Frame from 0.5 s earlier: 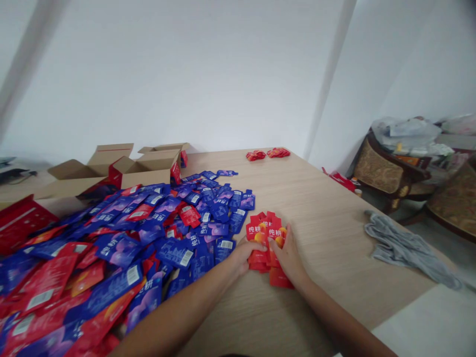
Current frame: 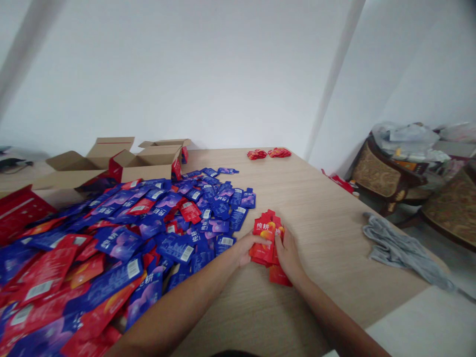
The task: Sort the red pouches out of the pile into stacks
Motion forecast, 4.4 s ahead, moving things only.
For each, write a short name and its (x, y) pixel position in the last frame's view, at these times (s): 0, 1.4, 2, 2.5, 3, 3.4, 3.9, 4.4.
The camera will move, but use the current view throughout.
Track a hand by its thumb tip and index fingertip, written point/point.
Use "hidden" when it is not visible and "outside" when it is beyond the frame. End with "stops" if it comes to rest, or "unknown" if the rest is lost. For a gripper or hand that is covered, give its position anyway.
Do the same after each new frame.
bunch of red pouches: (269, 243) (265, 233) (269, 233) (264, 235) (265, 232) (263, 231) (263, 232) (267, 234)
left hand: (272, 247)/(273, 231) (266, 244)/(260, 223) (258, 235)/(253, 221) (253, 220)/(253, 222) (271, 246)/(261, 219) (271, 244)/(260, 221) (259, 230)/(254, 218) (251, 217)/(266, 217)
right hand: (277, 234)/(279, 224) (268, 240)/(273, 222) (276, 234)/(277, 227) (268, 234)/(269, 225) (264, 247)/(272, 218) (258, 248)/(265, 218) (257, 246)/(269, 216) unknown

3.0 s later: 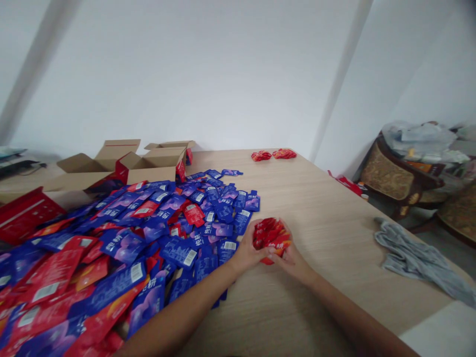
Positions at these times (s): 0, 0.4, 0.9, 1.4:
left hand: (277, 254)/(267, 224) (277, 251)/(265, 226) (264, 236)/(259, 223) (256, 222)/(272, 221)

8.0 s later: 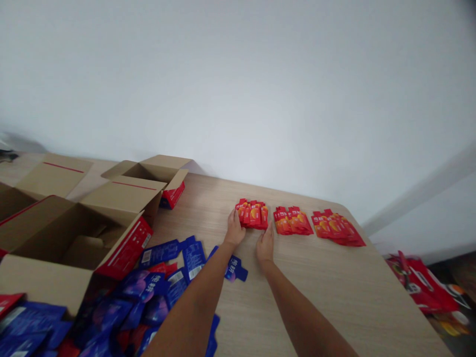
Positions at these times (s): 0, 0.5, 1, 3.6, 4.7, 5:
left hand: (242, 229)/(238, 209) (243, 229)/(240, 209) outside/(240, 300) (160, 342)/(165, 320) unknown
right hand: (264, 233)/(269, 221) (265, 234)/(263, 226) (259, 282)/(260, 262) outside unknown

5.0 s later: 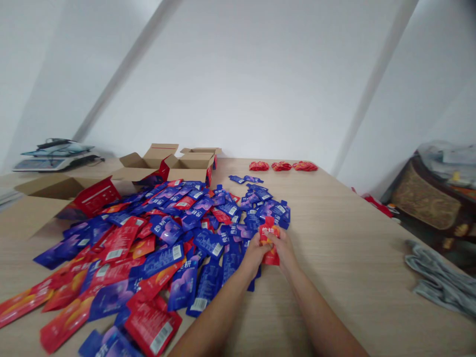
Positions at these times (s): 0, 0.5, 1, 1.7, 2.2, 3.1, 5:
red pouch: (270, 241) (272, 249) (280, 253) (282, 263) (283, 270) stops
red pouch: (222, 215) (222, 215) (222, 215) (225, 217) (264, 251) (285, 255) (281, 253)
left hand: (275, 245)/(272, 231) (277, 253)/(275, 247) (279, 253)/(282, 263) (225, 219)/(231, 217) (269, 232)/(262, 237) (270, 241)/(273, 242) unknown
right hand: (267, 230)/(267, 227) (277, 226)/(273, 235) (278, 226)/(276, 238) (280, 240)/(279, 248) (263, 243)/(261, 243) (291, 236)/(288, 244) (278, 239)/(278, 229)

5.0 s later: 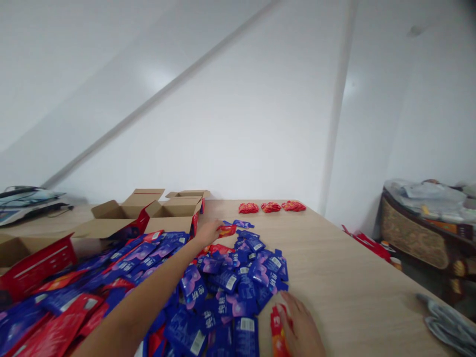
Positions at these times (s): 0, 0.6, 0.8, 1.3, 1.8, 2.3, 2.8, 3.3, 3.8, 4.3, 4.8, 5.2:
red pouch: hidden (270, 353) outside outside (303, 354) (306, 344) (302, 334) (308, 341) outside stops
red pouch: hidden (208, 251) (208, 251) (208, 251) (208, 251) (214, 253) (221, 254) (228, 256) (257, 284) outside outside (311, 354)
right hand: (281, 311)/(279, 295) (275, 320)/(273, 334) (272, 326)/(276, 342) (266, 346)/outside (291, 319)/(285, 325) (299, 320)/(307, 334) (300, 316)/(306, 327) (303, 315)/(305, 323) (299, 298)/(287, 293) outside/(259, 336) (302, 340)/(293, 329) (312, 334)/(312, 312)

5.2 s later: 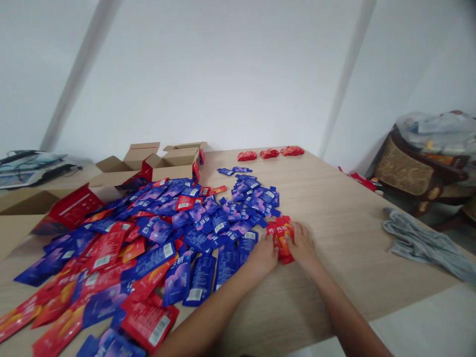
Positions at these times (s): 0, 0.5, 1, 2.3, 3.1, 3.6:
red pouch: (218, 190) (218, 190) (224, 187) (262, 228) (257, 250) (273, 237)
left hand: (278, 249)/(281, 238) (228, 202)/(229, 196) (224, 191)/(222, 191) (262, 241)/(261, 265) (258, 221)/(255, 228) (254, 208)/(250, 214)
right hand: (290, 234)/(292, 223) (281, 241)/(285, 228) (280, 241)/(283, 228) (270, 226)/(269, 232) (259, 267)/(259, 273) (283, 240)/(287, 258)

